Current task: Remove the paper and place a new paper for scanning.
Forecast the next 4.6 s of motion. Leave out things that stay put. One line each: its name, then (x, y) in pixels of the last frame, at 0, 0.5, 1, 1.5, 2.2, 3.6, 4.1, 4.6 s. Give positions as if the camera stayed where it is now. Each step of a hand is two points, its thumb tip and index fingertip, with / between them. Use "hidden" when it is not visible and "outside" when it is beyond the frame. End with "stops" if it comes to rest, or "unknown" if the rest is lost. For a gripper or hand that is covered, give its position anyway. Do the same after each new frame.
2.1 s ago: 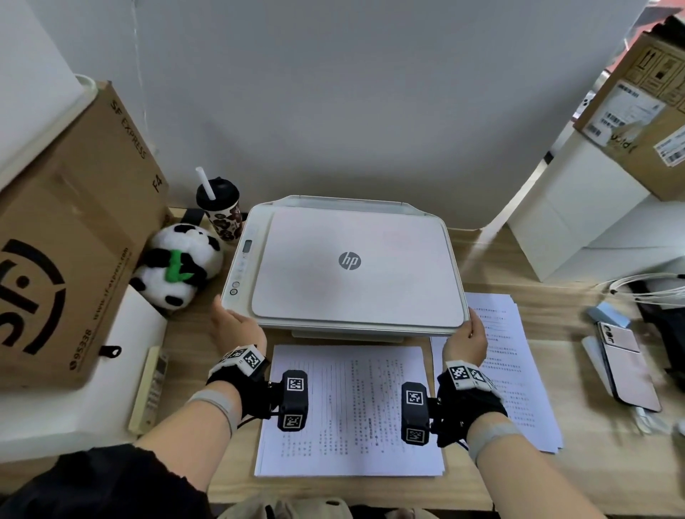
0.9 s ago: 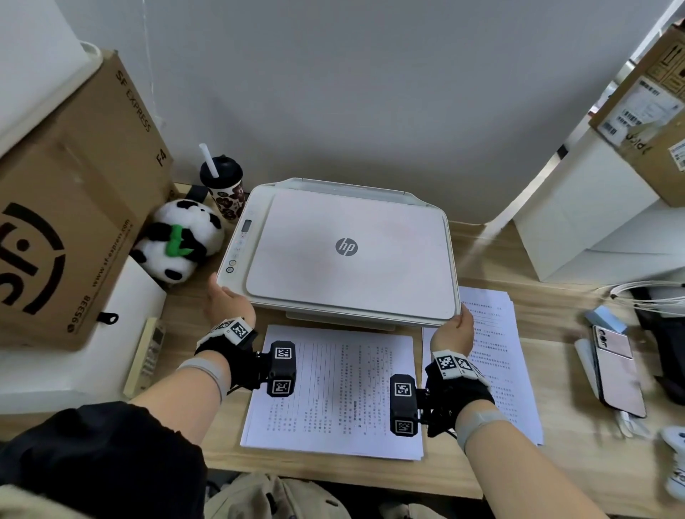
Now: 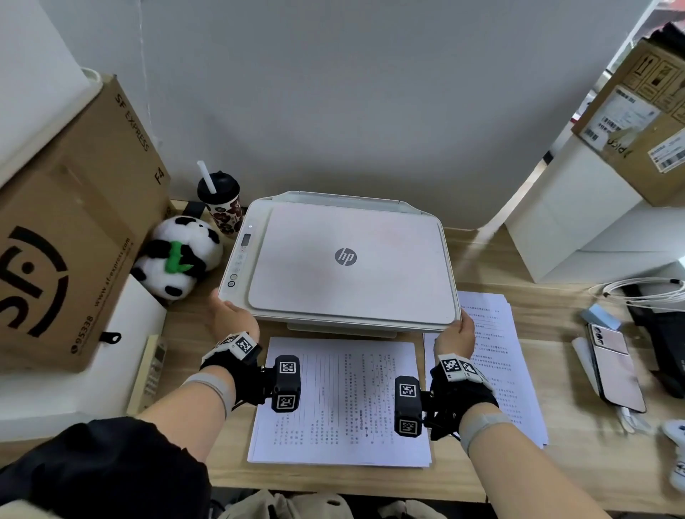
white HP scanner lid: (347, 261) (348, 260) (351, 244) (362, 158) (362, 145) stops
sheet with printed paragraphs: hidden hidden (344, 292) (344, 260) (351, 258) (345, 281) (362, 281) (474, 280)
left hand: (223, 303)/(212, 289) (239, 278)/(253, 270) (243, 237)/(249, 241) (258, 134)/(266, 118) (266, 202)/(267, 187) (267, 276)/(270, 262) (275, 264)/(280, 254) (327, 318)/(339, 344)
right hand: (463, 322)/(461, 309) (466, 324)/(470, 310) (482, 307)/(478, 290) (410, 270)/(422, 267) (411, 262)/(418, 264) (430, 291)/(419, 287) (432, 314)/(432, 322) (495, 361)/(496, 370)

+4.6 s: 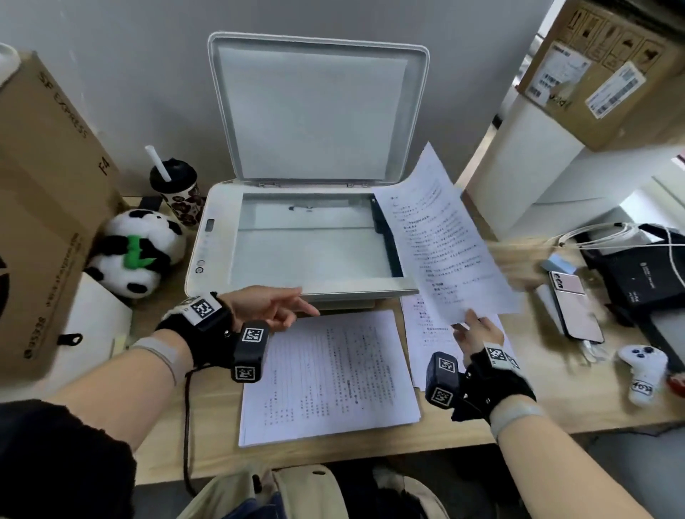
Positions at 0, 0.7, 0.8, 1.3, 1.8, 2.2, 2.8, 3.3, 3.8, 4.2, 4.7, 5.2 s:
sheet with printed paragraphs: (441, 238) (456, 318) stops
sheet with text and ruled lines: (329, 375) (329, 375) (329, 375) (329, 375) (329, 375) (329, 375) (329, 375) (329, 375) (325, 374) (329, 373) (369, 324) (323, 193)
left hand: (303, 290)/(318, 315) (309, 333)/(311, 343) (303, 334)/(305, 344) unknown
right hand: (469, 313)/(471, 320) (471, 370)/(472, 383) (476, 370)/(488, 394) (409, 344)/(399, 351) (399, 339)/(397, 348) (391, 339)/(395, 333) (387, 341)/(395, 339) (387, 345)/(396, 343) (393, 339)/(389, 342) (404, 332)/(396, 331) (455, 281)/(451, 290) (428, 197)/(423, 187)

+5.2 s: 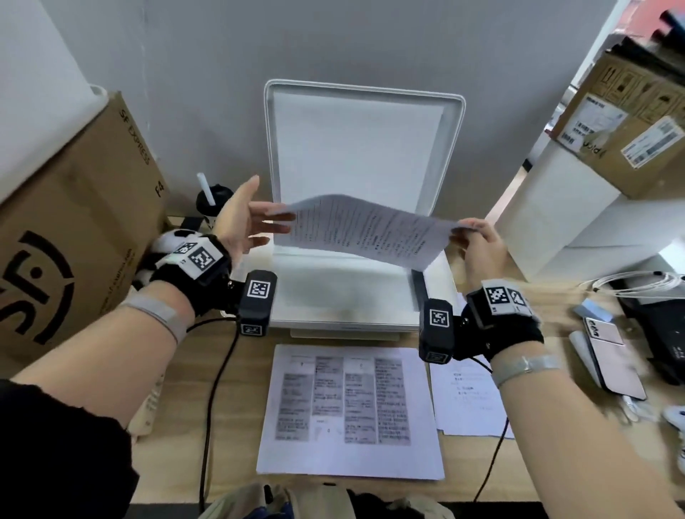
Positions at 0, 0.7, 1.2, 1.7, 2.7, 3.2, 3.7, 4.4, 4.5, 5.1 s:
white HP scanner lid: (360, 150) (360, 150) (360, 150) (360, 150) (360, 150) (358, 151) (359, 167) (348, 265) stops
sheet with text and ruled lines: (362, 228) (346, 264) (346, 265) (344, 265) (346, 265) (347, 267) (347, 267) hidden hidden hidden
left hand: (258, 180)/(292, 212) (280, 283)/(280, 267) (299, 292)/(293, 275) (298, 289)/(291, 274) (300, 286)/(295, 273) (295, 188)/(273, 168) (241, 151)/(257, 155) (227, 259)/(234, 270) (234, 267)/(239, 275) (237, 268)/(241, 288)
right hand: (462, 237)/(458, 227) (415, 292)/(410, 288) (398, 287)/(407, 273) (396, 289)/(409, 268) (401, 280)/(416, 261) (448, 270)/(444, 259) (463, 259)/(452, 255) (463, 301)/(455, 304) (466, 301)/(455, 299) (463, 307)/(456, 305)

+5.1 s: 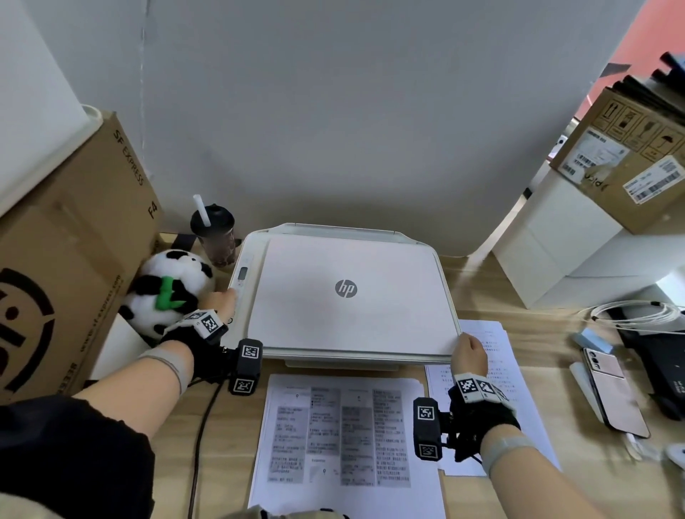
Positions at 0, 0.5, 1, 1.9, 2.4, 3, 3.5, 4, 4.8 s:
white HP scanner lid: (348, 293) (348, 293) (348, 293) (348, 293) (348, 293) (348, 293) (348, 293) (348, 293) (367, 219)
left hand: (232, 293)/(235, 314) (228, 322)/(212, 318) (230, 342)/(206, 327) (228, 342)/(206, 326) (228, 342)/(207, 325) (229, 343)/(207, 325) (229, 341)/(207, 326) (237, 335)/(227, 306) (235, 184)/(251, 195)
right hand: (465, 338)/(457, 335) (466, 349)/(463, 342) (463, 354)/(459, 340) (461, 353)/(459, 339) (464, 354)/(460, 340) (465, 354)/(461, 340) (462, 352)/(459, 340) (464, 353)/(461, 340) (457, 307)/(442, 299)

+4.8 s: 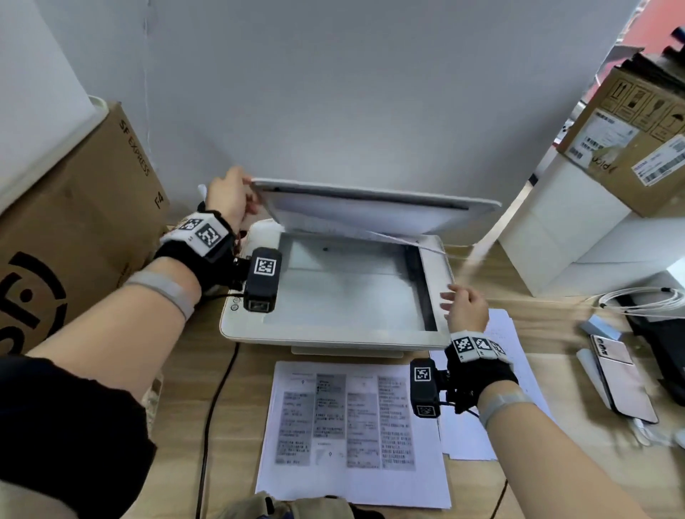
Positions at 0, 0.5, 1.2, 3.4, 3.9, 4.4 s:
white HP scanner lid: (369, 207) (368, 163) stops
sheet with text and ruled lines: (359, 222) (359, 222) (319, 218) (493, 398) stops
left hand: (237, 172)/(253, 184) (265, 143)/(284, 140) (251, 246)/(252, 253) (285, 384)/(290, 388) unknown
right hand: (461, 294)/(446, 286) (438, 259)/(437, 255) (437, 271)/(430, 262) (477, 428)/(479, 431) (429, 396)/(426, 400) (424, 402)/(423, 401)

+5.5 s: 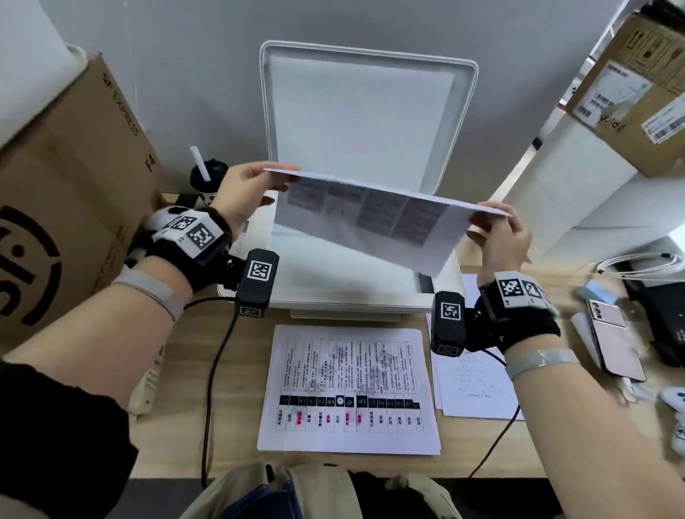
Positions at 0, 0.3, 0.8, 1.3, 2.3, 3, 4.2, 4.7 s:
white HP scanner lid: (364, 123) (364, 123) (364, 123) (364, 123) (364, 123) (363, 119) (352, 234) (350, 245)
sheet with gray text blocks: (369, 217) (351, 221) (343, 246) (345, 245) (345, 245) (347, 245) (347, 245) hidden
left hand: (287, 174)/(298, 176) (261, 205)/(282, 220) (278, 263)/(273, 242) (299, 267)/(290, 244) (299, 267)/(290, 244) (279, 158)/(277, 154) (220, 226)/(227, 231) (239, 238)/(240, 262)
right hand: (489, 218)/(483, 210) (443, 235)/(432, 230) (415, 267)/(415, 264) (394, 265)/(412, 244) (393, 264)/(412, 242) (459, 240)/(454, 237) (478, 271)/(466, 282) (472, 282)/(461, 277)

